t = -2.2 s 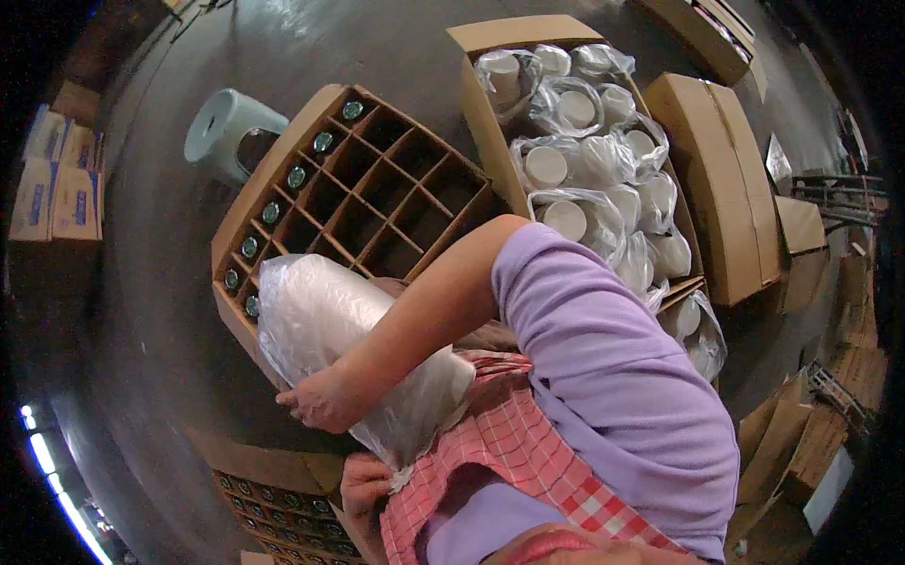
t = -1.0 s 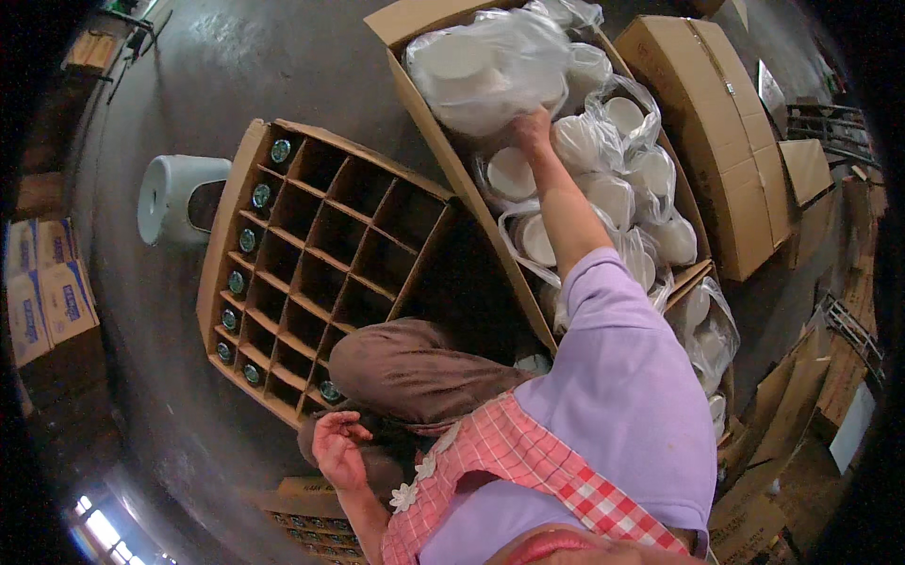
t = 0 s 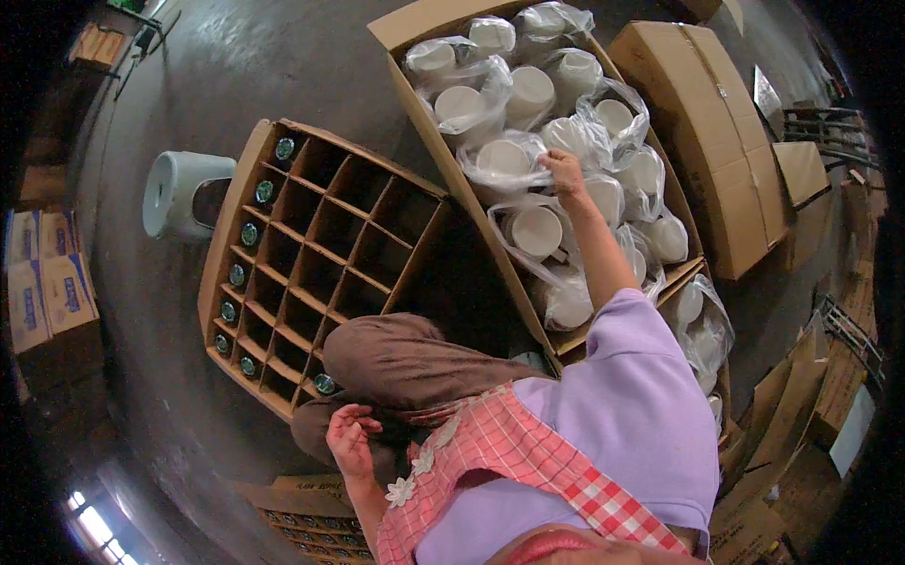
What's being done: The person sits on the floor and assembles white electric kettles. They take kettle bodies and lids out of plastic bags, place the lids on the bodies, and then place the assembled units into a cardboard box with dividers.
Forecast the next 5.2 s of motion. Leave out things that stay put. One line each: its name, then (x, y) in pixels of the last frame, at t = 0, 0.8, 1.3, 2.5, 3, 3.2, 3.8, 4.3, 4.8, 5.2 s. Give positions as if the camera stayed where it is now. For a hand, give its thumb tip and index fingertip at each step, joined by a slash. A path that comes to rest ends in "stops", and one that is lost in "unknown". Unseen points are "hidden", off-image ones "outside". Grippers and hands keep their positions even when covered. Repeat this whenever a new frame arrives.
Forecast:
white thermos jug body: (505, 165) (381, 373) (342, 465) (385, 414) (352, 404) (340, 390) (293, 440) (288, 424) (273, 440) (308, 430)
white thermos cup lid: (503, 161) hidden hidden hidden (404, 461) stops
white round thermos base: hidden hidden hidden hidden hidden hidden (261, 481) (255, 435) (223, 462) (268, 427)
clear plastic bag: (520, 158) (350, 430) (326, 552) (329, 429) (315, 354) (331, 332) hidden hidden hidden hidden
left hand: (356, 425)/(353, 407) (298, 368)/(328, 306) (345, 422)/(344, 419) (368, 422)/(334, 397) (410, 465)/(326, 459) (361, 465)/(296, 461) (297, 518)/(271, 506) (293, 508)/(281, 491) (290, 504)/(276, 492) (299, 490)/(296, 480)
right hand: (538, 158)/(533, 159) (474, 465)/(468, 457) (406, 511)/(388, 511) (279, 261)/(278, 262) (334, 228)/(325, 236) (356, 196)/(345, 199) (401, 276)/(406, 273) (297, 446)/(272, 434) (245, 394)/(243, 368) (295, 377)/(289, 370)

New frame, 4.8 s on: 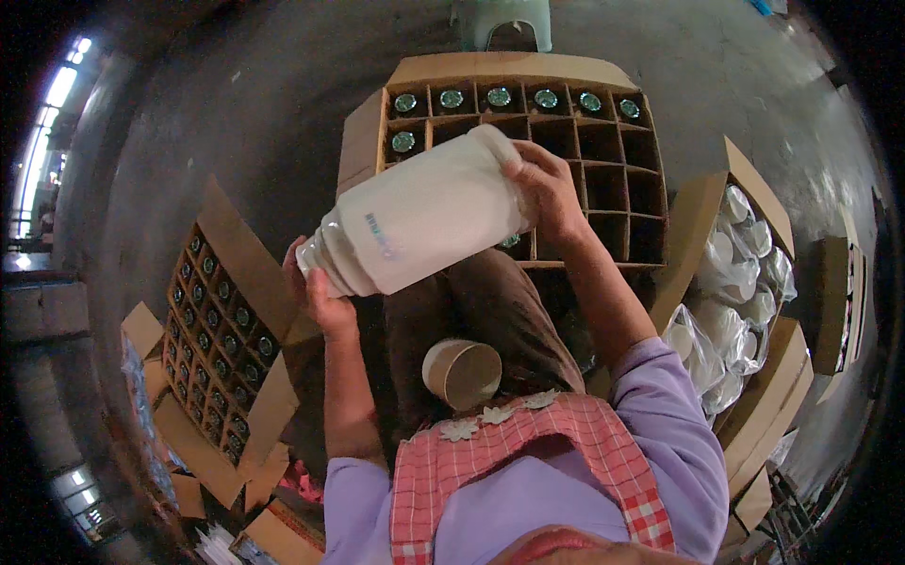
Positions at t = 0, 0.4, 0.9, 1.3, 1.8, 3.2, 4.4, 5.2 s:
white thermos jug body: (421, 216) (384, 242) (314, 274) (330, 272) (322, 285) (435, 290) (514, 301) (461, 275)
white round thermos base: (509, 177) (456, 207) (420, 233) (428, 229) (428, 229) (428, 229) (428, 229) hidden
silvered glass thermos liner: (403, 141) (403, 141) (403, 141) (406, 145) (407, 148) (502, 296) (483, 332) hidden
left hand: (310, 272)/(303, 245) (302, 268)/(305, 257) (258, 317)/(267, 303) (263, 319)/(275, 306) (259, 334)/(270, 320) (328, 295)/(349, 278) (536, 366)/(420, 270) (363, 319)/(326, 262)
right hand: (509, 168)/(495, 149) (467, 205)/(465, 195) (434, 243)/(422, 226) (416, 157)/(405, 142) (416, 162)/(405, 144) (572, 225)/(569, 226) (605, 275)/(559, 224) (541, 270)/(540, 239)

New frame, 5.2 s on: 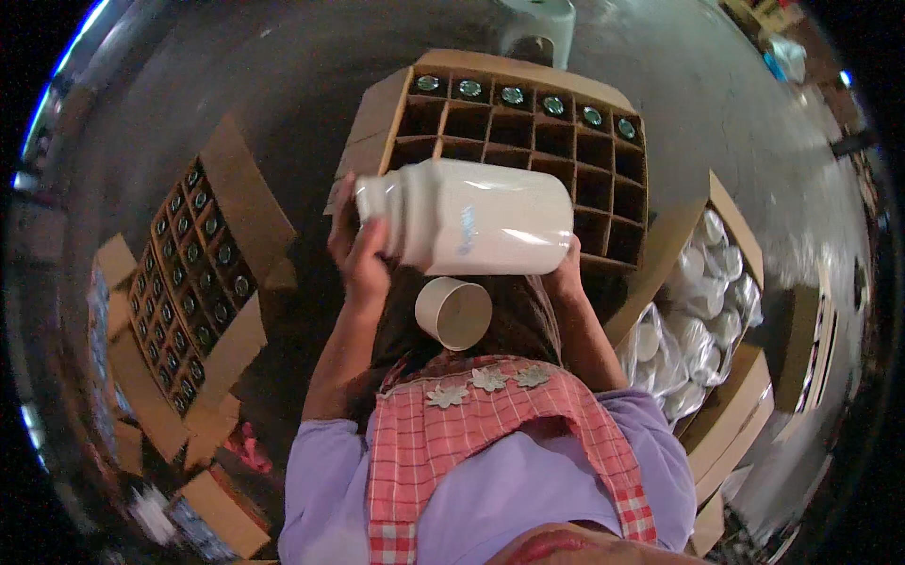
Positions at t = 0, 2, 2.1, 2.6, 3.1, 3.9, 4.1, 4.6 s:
white thermos jug body: (470, 218) hidden (390, 224) (433, 210) (449, 206) (459, 221) (445, 216) (453, 228)
white round thermos base: hidden (476, 158) (490, 165) (512, 172) (528, 173) (547, 199) (531, 184) (546, 203)
right hand: (537, 236)/(538, 212) (507, 215)/(498, 181) (517, 226)/(510, 188) (532, 229)/(527, 197) (551, 175)/(536, 174) (567, 191)/(548, 191) (548, 219)/(534, 199) (548, 219)/(548, 198)

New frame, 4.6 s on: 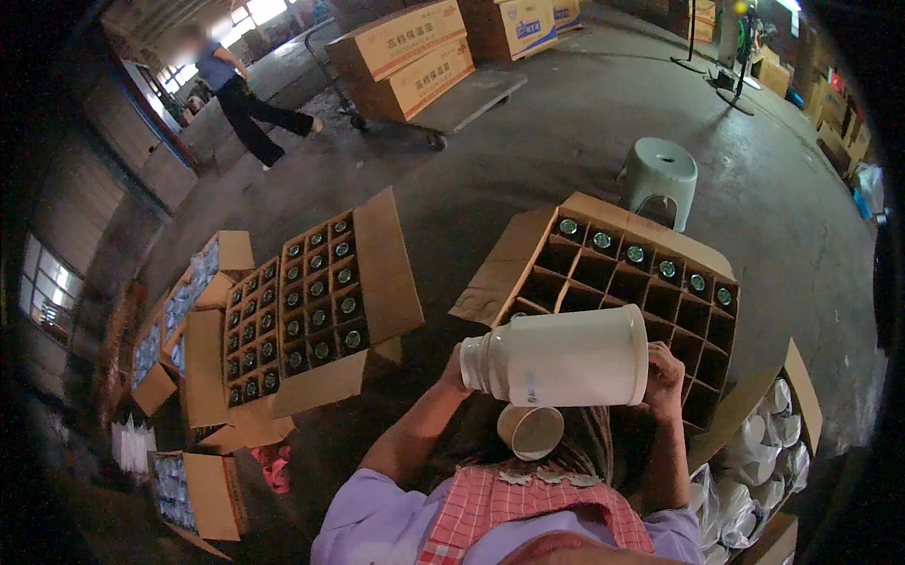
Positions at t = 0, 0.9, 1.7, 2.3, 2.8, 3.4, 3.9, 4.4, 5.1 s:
white thermos jug body: (559, 359) (557, 379) (560, 383) (586, 378) (596, 366) (583, 381) (613, 354) (612, 391) (532, 275)
white round thermos base: (638, 355) (639, 375) (636, 382) (676, 366) (690, 356) (674, 380) (704, 339) (672, 368) (481, 226)
left hand: (499, 353)/(504, 343) (508, 376)/(516, 357) (520, 376)/(530, 355) (516, 369)/(517, 345) (529, 370)/(527, 338) (515, 398)/(536, 351) (539, 360)/(543, 334) (559, 378)/(582, 337) (486, 287)/(492, 286)
right hand: (636, 368)/(640, 350) (643, 379)/(640, 366) (640, 402)/(645, 370) (670, 358)/(668, 348) (680, 353)/(671, 340) (668, 381)/(669, 361) (731, 340)/(705, 334) (680, 395)/(686, 378) (528, 453)/(519, 417)

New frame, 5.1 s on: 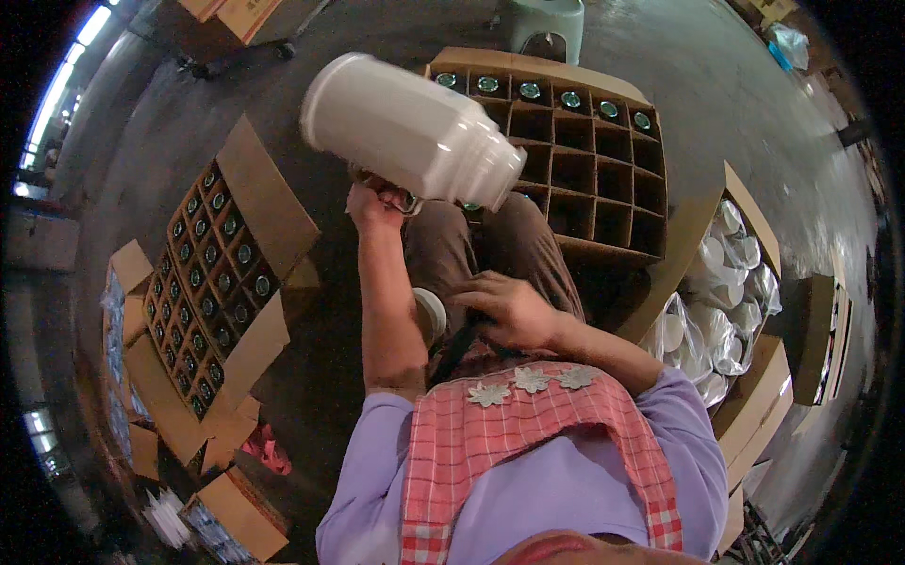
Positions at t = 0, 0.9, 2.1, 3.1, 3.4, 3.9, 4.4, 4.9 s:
white thermos jug body: (407, 130) (331, 153) (475, 182) (508, 215) (496, 209) (496, 209) (496, 209) (491, 221)
white thermos cup lid: (428, 316) (501, 224) (488, 257) (492, 331) (485, 334) (485, 334) (485, 334) hidden
white round thermos base: (322, 96) (235, 166) (458, 92) (525, 147) (513, 140) (513, 140) (513, 140) hidden
clear plastic bag: hidden hidden hidden (587, 255) (562, 156) (497, 136) (501, 148) (480, 210)
left hand: (367, 169)/(374, 165) (322, 194)/(325, 187) (368, 200)/(374, 181) (377, 182)/(385, 179) (485, 152)/(484, 147) (460, 120)/(456, 117) (432, 149)/(427, 137) (423, 356)/(427, 348)
right hand: (483, 334)/(457, 299) (504, 268)/(519, 195) (551, 254)/(498, 266) (612, 239)/(598, 234) (609, 133)/(593, 125) (559, 124)/(575, 120) (561, 147)/(544, 148) (537, 334)/(529, 327)

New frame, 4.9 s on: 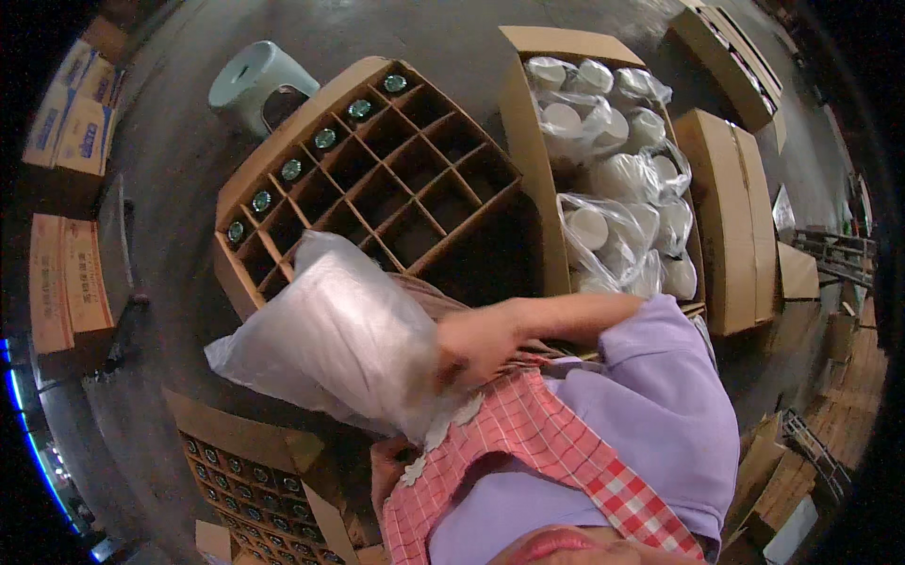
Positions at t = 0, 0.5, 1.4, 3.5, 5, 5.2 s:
white thermos jug body: (346, 336) (400, 305) (565, 188) hidden hidden hidden
clear plastic bag: (332, 336) (400, 321) (575, 189) hidden hidden hidden
white thermos jug body: (585, 233) (585, 233) (585, 233) (394, 296) (307, 300) (314, 362)
white thermos cup lid: (587, 229) (587, 229) (587, 229) (412, 405) (412, 383) (412, 383)
clear plastic bag: (605, 247) (605, 247) (605, 247) outside hidden hidden
left hand: (409, 456)/(407, 448) (405, 491)/(401, 470) (381, 337)/(382, 323) (344, 403)/(312, 335) (285, 424)/(278, 396) (274, 442)/(267, 414)
right hand: (452, 396)/(442, 394) (368, 326)/(360, 328) (597, 197)/(592, 194) (434, 12)/(416, 15) (289, 340)/(265, 297) (349, 402)/(282, 368)

